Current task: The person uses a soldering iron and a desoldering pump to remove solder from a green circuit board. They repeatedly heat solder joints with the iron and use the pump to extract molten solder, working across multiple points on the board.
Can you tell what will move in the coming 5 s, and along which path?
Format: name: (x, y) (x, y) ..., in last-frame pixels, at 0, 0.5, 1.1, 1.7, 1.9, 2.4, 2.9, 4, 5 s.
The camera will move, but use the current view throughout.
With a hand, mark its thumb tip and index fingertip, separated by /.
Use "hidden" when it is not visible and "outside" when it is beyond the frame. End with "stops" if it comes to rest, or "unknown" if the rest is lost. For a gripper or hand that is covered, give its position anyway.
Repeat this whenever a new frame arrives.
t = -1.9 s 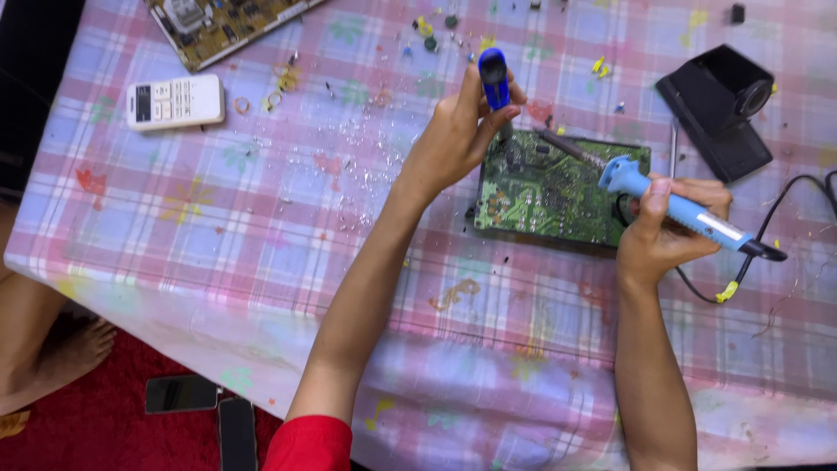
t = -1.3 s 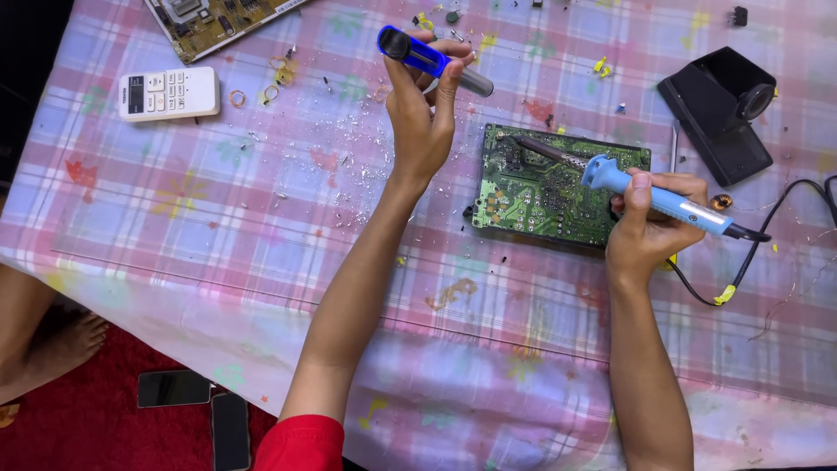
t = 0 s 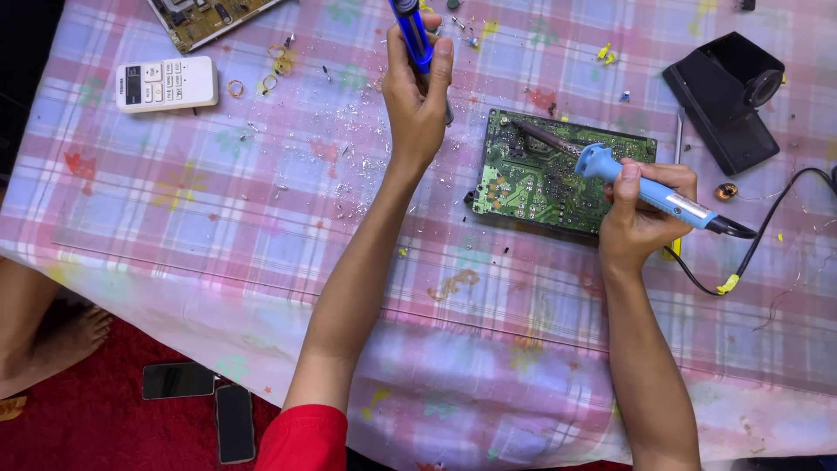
light blue soldering iron: (619, 173) (618, 173) (618, 174) (620, 173) (619, 173) (629, 175) (645, 173) (642, 170) (617, 173)
blue and silver desoldering pump: (422, 58) (412, 69) (405, 70) (462, 55) (472, 57) (471, 61) (480, 65) (467, 68) (464, 66)
left hand: (442, 45)/(437, 24) (406, 48)/(426, 69) (393, 42)/(386, 49) (488, 66)/(475, 24) (493, 72)/(477, 31) (490, 71)/(478, 39) (498, 75)/(488, 40) (494, 80)/(474, 52) (483, 69)/(474, 44)
right hand: (633, 165)/(639, 175) (633, 165)/(638, 176) (631, 165)/(637, 178) (633, 166)/(637, 175) (630, 165)/(636, 174) (648, 165)/(651, 175) (664, 162)/(669, 173) (658, 160)/(662, 171) (633, 164)/(638, 174)

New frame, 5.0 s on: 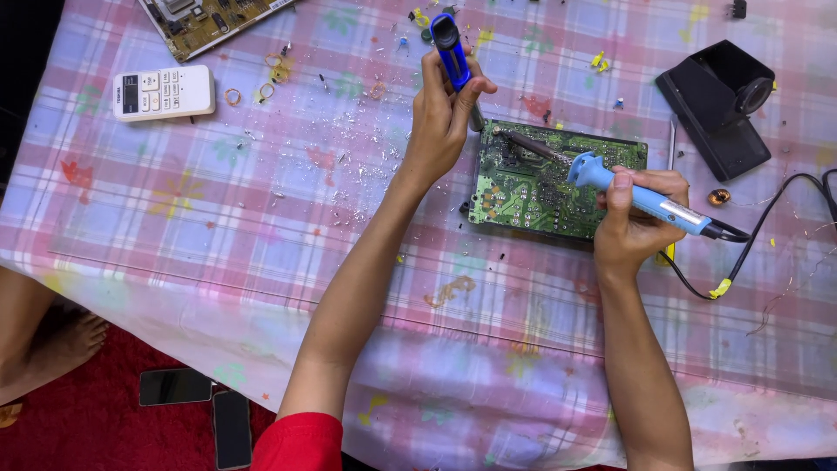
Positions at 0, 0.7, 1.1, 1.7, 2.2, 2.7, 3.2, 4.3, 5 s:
light blue soldering iron: (611, 181) (607, 181) (596, 185) (613, 180) (624, 143) (602, 68) (603, 55) (627, 147) (608, 164)
blue and silver desoldering pump: (459, 76) (457, 72) (456, 71) (454, 70) (452, 68) (453, 70) (449, 70) (405, 64) (429, 54)
left hand: (478, 79)/(469, 55) (475, 74)/(468, 50) (475, 76)/(466, 47) (473, 72)/(463, 49) (469, 71)/(462, 47) (469, 72)/(462, 48) (470, 72)/(458, 51) (407, 63)/(408, 53) (456, 61)/(435, 23)
right hand: (626, 173)/(631, 181) (622, 175)/(628, 181) (603, 177)/(611, 187) (628, 169)/(634, 180) (639, 121)/(652, 139) (591, 49)/(601, 59) (593, 40)/(600, 46) (645, 132)/(651, 144) (615, 151)/(624, 163)

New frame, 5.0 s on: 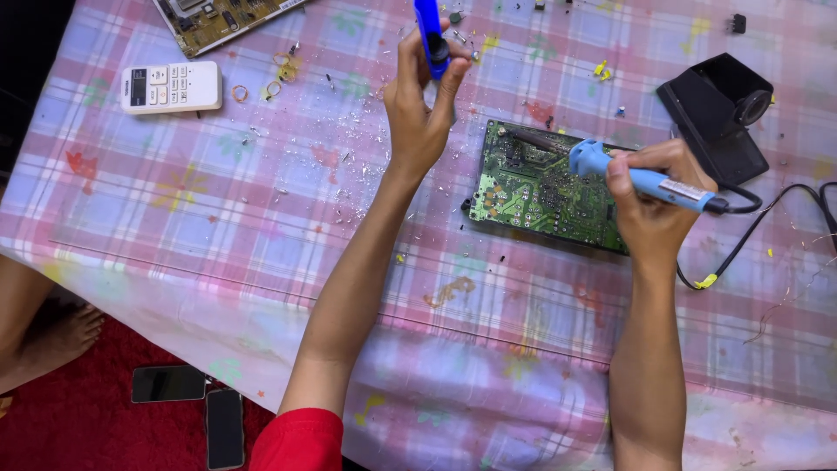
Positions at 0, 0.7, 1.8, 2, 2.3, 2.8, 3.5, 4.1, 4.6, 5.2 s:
light blue soldering iron: (611, 167) (630, 157) (627, 158) (623, 158) (621, 163) (622, 163) (624, 162) (628, 160) (630, 161) (593, 185)
blue and silver desoldering pump: (437, 55) (455, 66) (469, 77) (468, 75) (469, 77) stops
left hand: (464, 62)/(444, 25) (481, 72)/(456, 40) (495, 83)/(474, 57) (493, 84)/(475, 56) (496, 87)/(476, 57) (500, 96)/(482, 68) stops
right hand: (618, 154)/(626, 167) (652, 138)/(657, 161) (649, 140)/(654, 160) (640, 144)/(650, 162) (637, 147)/(643, 169) (638, 148)/(647, 167) (642, 145)/(648, 164) (647, 146)/(650, 163) (650, 144)/(655, 164) (589, 176)/(602, 190)

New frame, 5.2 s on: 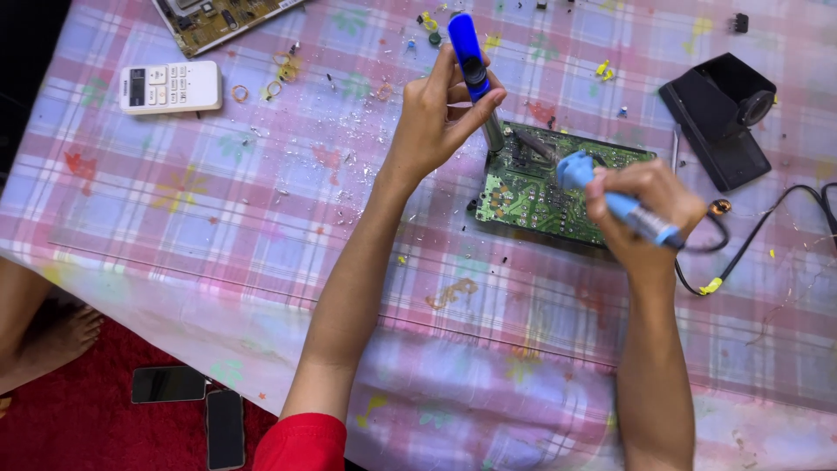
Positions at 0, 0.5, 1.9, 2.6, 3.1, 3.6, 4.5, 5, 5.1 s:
light blue soldering iron: (596, 187) (543, 231) (646, 142) (573, 198) (544, 211) (633, 162) stops
left hand: (503, 96)/(482, 65) (504, 97)/(483, 66) (510, 102)/(488, 58) (506, 100)/(484, 57) (505, 98)/(481, 62) (505, 96)/(486, 57) (504, 95)/(483, 55) (503, 93)/(485, 53) (505, 94)/(484, 48)
right hand: (592, 178)/(605, 192) (531, 241)/(538, 236) (680, 123)/(678, 146) (572, 184)/(579, 202) (529, 208)/(548, 220) (660, 146)/(661, 166) (672, 140)/(672, 161) stops

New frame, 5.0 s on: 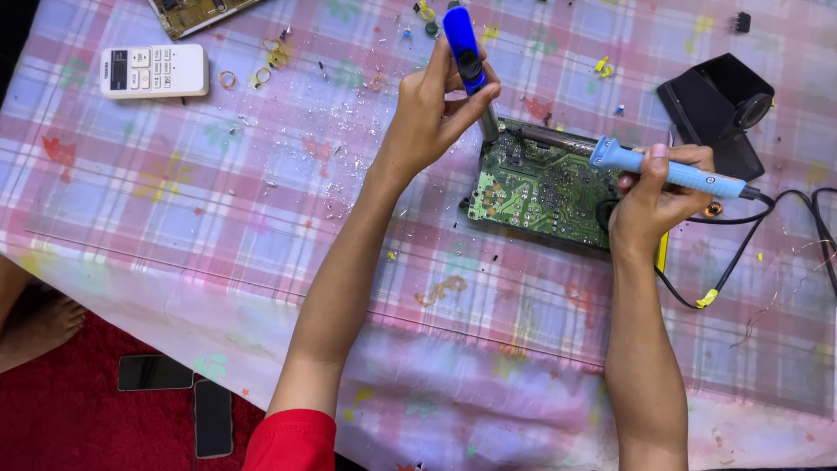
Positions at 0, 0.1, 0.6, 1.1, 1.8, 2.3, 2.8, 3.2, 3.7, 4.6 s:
light blue soldering iron: (632, 161) (633, 160) (632, 162) (637, 159) (643, 151) (645, 143) (634, 159) (633, 166) (622, 170) (626, 171)
right hand: (663, 144)/(661, 166) (664, 145)/(663, 166) (662, 145)/(662, 166) (668, 141)/(666, 166) (669, 136)/(668, 161) (664, 131)/(666, 150) (662, 142)/(662, 166) (660, 149)/(661, 169) (646, 156)/(647, 173) (651, 157)/(652, 175)

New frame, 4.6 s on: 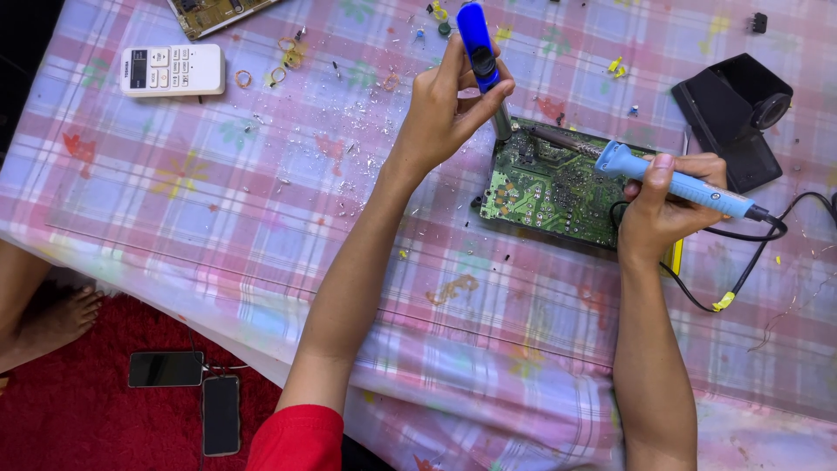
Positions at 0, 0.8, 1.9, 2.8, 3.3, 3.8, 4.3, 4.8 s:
light blue soldering iron: (641, 169) (642, 103) (657, 146) (543, 220) (643, 166) stops
blue and silver desoldering pump: (485, 71) (483, 70) (480, 69) (448, 54) (432, 54) (425, 54) (457, 51) (482, 61)
left hand: (511, 87)/(491, 45) (507, 84)/(493, 44) (504, 79)/(489, 43) (475, 54)/(456, 36) (423, 66)/(436, 93) (423, 52)/(404, 62) (483, 59)/(463, 19) (506, 76)/(491, 38)
right hand: (667, 154)/(668, 173) (657, 63)/(661, 97) (688, 123)/(689, 155) (526, 214)/(537, 218) (672, 150)/(670, 167) (672, 152)/(669, 171) (679, 147)/(675, 169) (679, 148)/(674, 169)

